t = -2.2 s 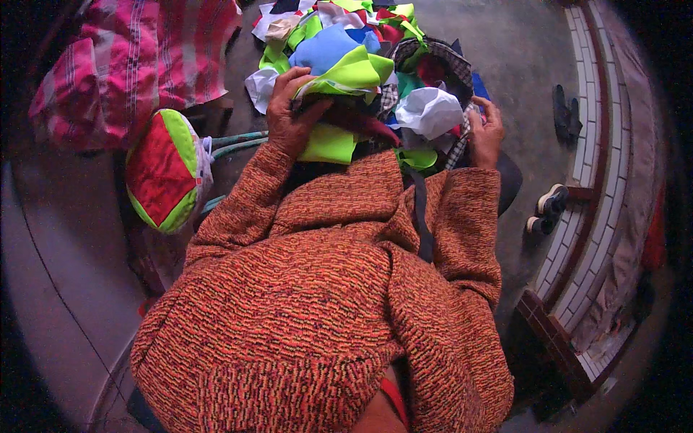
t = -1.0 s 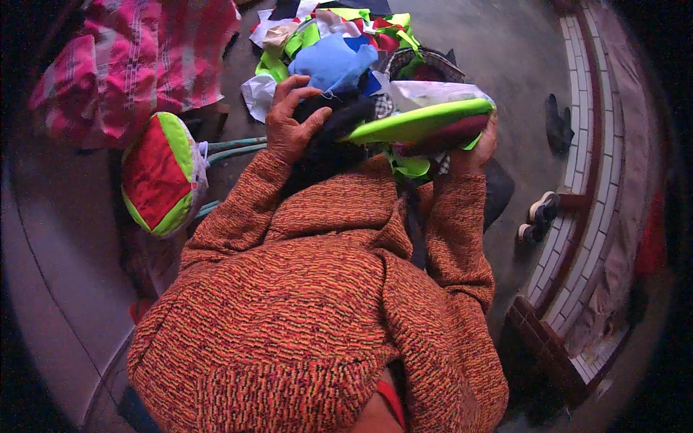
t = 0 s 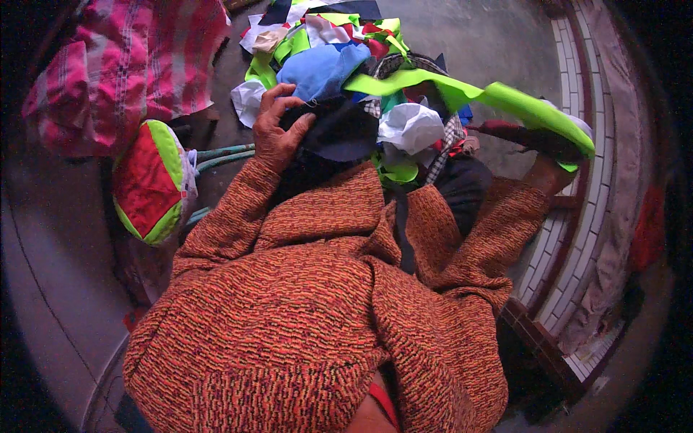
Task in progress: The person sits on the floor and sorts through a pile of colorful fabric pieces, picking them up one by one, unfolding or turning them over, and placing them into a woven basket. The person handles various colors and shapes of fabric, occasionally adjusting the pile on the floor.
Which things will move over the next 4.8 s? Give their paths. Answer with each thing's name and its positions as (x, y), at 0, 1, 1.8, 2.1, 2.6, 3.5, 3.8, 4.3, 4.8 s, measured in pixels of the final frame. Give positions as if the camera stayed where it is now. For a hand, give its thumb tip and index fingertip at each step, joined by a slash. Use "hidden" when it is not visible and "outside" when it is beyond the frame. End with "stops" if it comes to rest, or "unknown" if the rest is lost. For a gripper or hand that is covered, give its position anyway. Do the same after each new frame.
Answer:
neon green, maroon and white fabric bunch: (520, 114) (407, 82) (407, 82) (407, 82) hidden hidden hidden hidden hidden
light blue fabric piece: (321, 70) (317, 73) (315, 75) (317, 76) (318, 68) (328, 77) (338, 83) (349, 87) (460, 124)
long dark navy fabric piece: (338, 130) (332, 135) (322, 169) (334, 159) (348, 124) (341, 120) (343, 136) (358, 138) (346, 106)
crumpled white fabric piece: (410, 127) (409, 123) (391, 163) (411, 158) (392, 148) stops
left hand: (310, 117)/(302, 105) (306, 118)/(297, 105) (293, 129)/(286, 116) (300, 128)/(292, 115) (313, 112)/(302, 100) (327, 134)/(314, 108) (327, 132)/(315, 113) (321, 138)/(319, 123) (321, 128)/(316, 107)
right hand: (576, 140)/(574, 122) (424, 122)/(438, 112) (380, 159)/(376, 142) (373, 164)/(374, 161) (390, 131)/(387, 117) (379, 84)/(375, 77) (414, 88)/(402, 83) (446, 93)/(441, 89) (537, 125)/(518, 114)

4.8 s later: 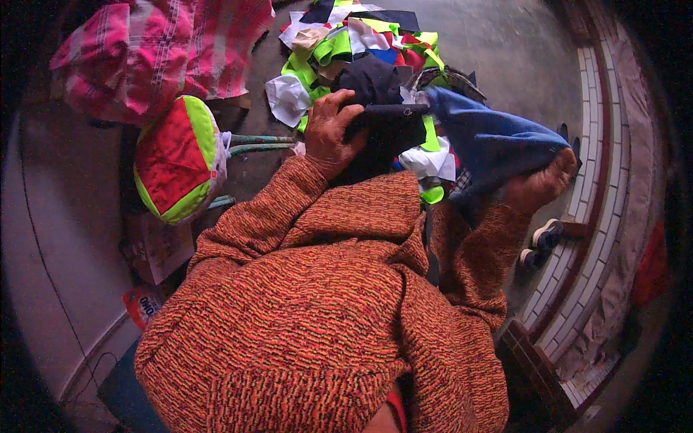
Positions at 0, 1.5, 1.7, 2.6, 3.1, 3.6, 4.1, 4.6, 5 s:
light blue fabric piece: (496, 143) (541, 124) (526, 96) (453, 128) stops
long dark navy fabric piece: (384, 111) (524, 83) (553, 108) (429, 103) stops
thin white fabric square: (286, 100) (286, 100) (286, 100) (286, 100) (286, 100) (287, 90) (288, 87) (303, 96) (301, 110)
left hand: (361, 130)/(360, 108) (379, 144)/(383, 136) (376, 142)/(381, 135) (364, 130)/(366, 117) (297, 110)/(283, 110) (299, 104)/(274, 105) (311, 86)/(295, 87) (305, 119)/(303, 119) (328, 131)/(298, 130)
right hand: (569, 152)/(552, 140) (593, 164)/(600, 153) (598, 154)/(604, 143) (495, 228)/(513, 210) (486, 241)/(505, 230) (493, 262)/(518, 253) (493, 270)/(516, 260) (494, 257)/(522, 250) (487, 253)/(512, 248)

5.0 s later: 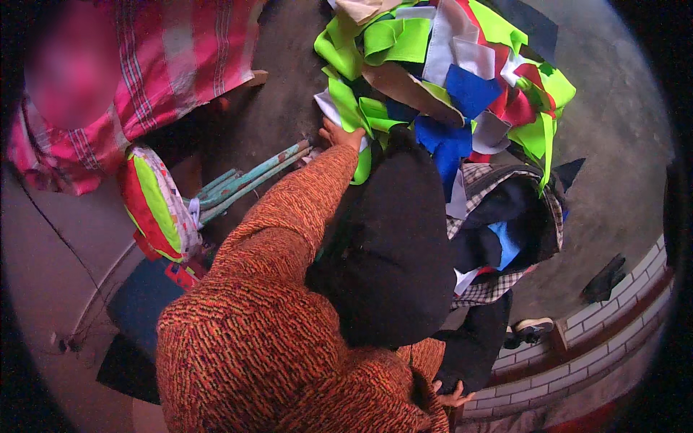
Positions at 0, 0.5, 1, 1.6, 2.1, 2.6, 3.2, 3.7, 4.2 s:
thin white fabric square: (330, 108) (362, 58) (368, 40) hidden hidden hidden hidden (525, 283) (529, 287)
beige insole-shaped piece: (413, 94) (417, 83) (421, 104) (373, 95) outside (478, 392) (450, 367) (458, 340) (464, 335)
royal blue fabric piece: hidden hidden hidden (425, 57) (434, 374) (433, 347) (481, 340) (455, 321) hidden
left hand: (364, 132)/(325, 117) (386, 69)/(375, 53) (433, 67)/(388, 39) (381, 28)/outside (443, 421)/(525, 375) (473, 354)/(509, 325) (491, 329)/(516, 298) (481, 318)/(508, 310) (487, 318)/(495, 306)
right hand: (442, 376)/(467, 377) (440, 378)/(463, 379) (437, 378)/(465, 386) (441, 372)/(462, 369) (443, 355)/(464, 359) (445, 350)/(466, 332) (497, 337)/(520, 343) (486, 320)/(493, 298) (484, 313)/(497, 297)

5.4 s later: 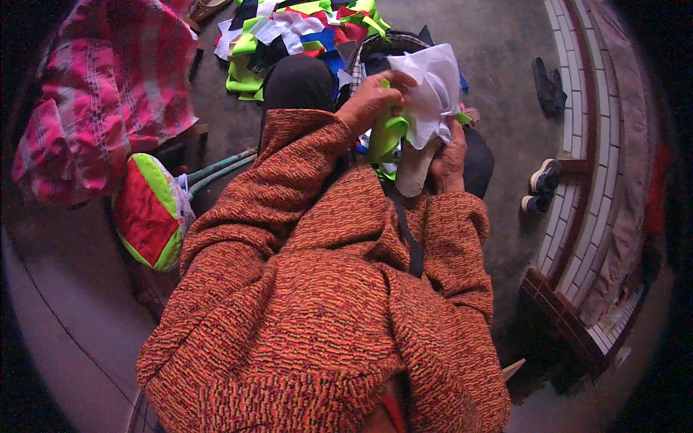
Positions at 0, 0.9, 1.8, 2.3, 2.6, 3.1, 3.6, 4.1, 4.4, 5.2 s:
thin white fabric square: (429, 92) (479, 96) (487, 87) (382, 82) (382, 82) (382, 82) (382, 82) (382, 82) (382, 82) hidden
beige insole-shaped piece: (419, 160) (431, 149) (452, 139) hidden hidden hidden (395, 66) (395, 66) (395, 66) hidden
small neon green fabric piece: (387, 130) (384, 97) (383, 109) stops
large white fabric piece: hidden hidden hidden hidden hidden (294, 30) (294, 30) (300, 35) (295, 8) (349, 27)
dark navy fabric piece: hidden hidden hidden hidden hidden (265, 50) (265, 50) (277, 29) outside outside
left hand: (402, 101)/(413, 88) (380, 73)/(376, 54) (359, 58)/(353, 54) (364, 60)/(358, 54) (367, 53)/(368, 46) (252, 49)/(251, 49) (297, 55)/(270, 65) (297, 53)/(281, 53) (282, 21)/(263, 18) (284, 39)/(301, 23)
right hand: (451, 116)/(442, 107) (485, 122)/(470, 108) (488, 116)/(497, 110) (439, 148)/(441, 123) (472, 206)/(486, 183) (464, 206)/(485, 190) (473, 216)/(494, 204) (469, 216)/(491, 205) (467, 210)/(484, 195) (451, 194)/(471, 177)

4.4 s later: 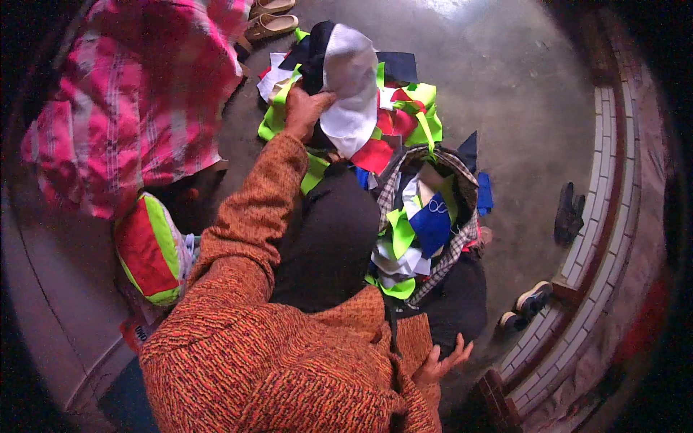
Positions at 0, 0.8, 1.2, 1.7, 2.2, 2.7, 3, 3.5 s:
large white fabric piece: (351, 89) (393, 231) (400, 291) (396, 299) (422, 306) (423, 254) (412, 258) (367, 337)
dark navy fabric piece: (315, 60) (241, 318) (352, 345) (402, 328) (366, 351) (342, 324) (346, 329) (342, 353)
left hand: (333, 97)/(315, 81) (320, 194)/(346, 168) (382, 251)/(395, 233) (397, 258)/(411, 232) (384, 241)/(393, 211) (352, 213)/(355, 179) (355, 224)/(358, 191) (377, 241)/(389, 208)
right hand: (439, 347)/(460, 337) (431, 330)/(454, 322) (424, 324)/(453, 309) (427, 280)/(435, 272) (500, 306)/(504, 296) (478, 275)/(480, 276) (456, 263)/(461, 262) (417, 291)/(447, 274)

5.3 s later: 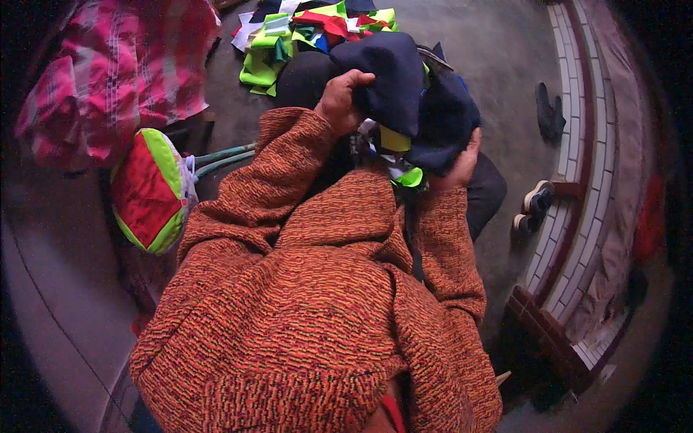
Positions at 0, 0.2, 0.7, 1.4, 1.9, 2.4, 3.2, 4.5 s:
dark navy fabric piece: (444, 124) (457, 139) (503, 126) hidden hidden hidden hidden hidden
navy, grey and green fabric bunch: (384, 81) (383, 78) (376, 73) (395, 78) (414, 92) (424, 115) (381, 86) (425, 116)
left hand: (371, 75)/(385, 75) (369, 73)/(385, 72) (361, 68)/(379, 68) (405, 134)/(412, 92) (413, 125)/(403, 87) (389, 86)/(389, 82) (374, 75)/(375, 73) (402, 137)/(418, 114)
right hand: (477, 127)/(454, 105) (497, 138)/(471, 105) (508, 124)/(505, 117) (391, 112)/(416, 85) (445, 117)/(424, 102) (457, 126)/(444, 109) (393, 191)/(389, 176) (430, 121)/(427, 108)

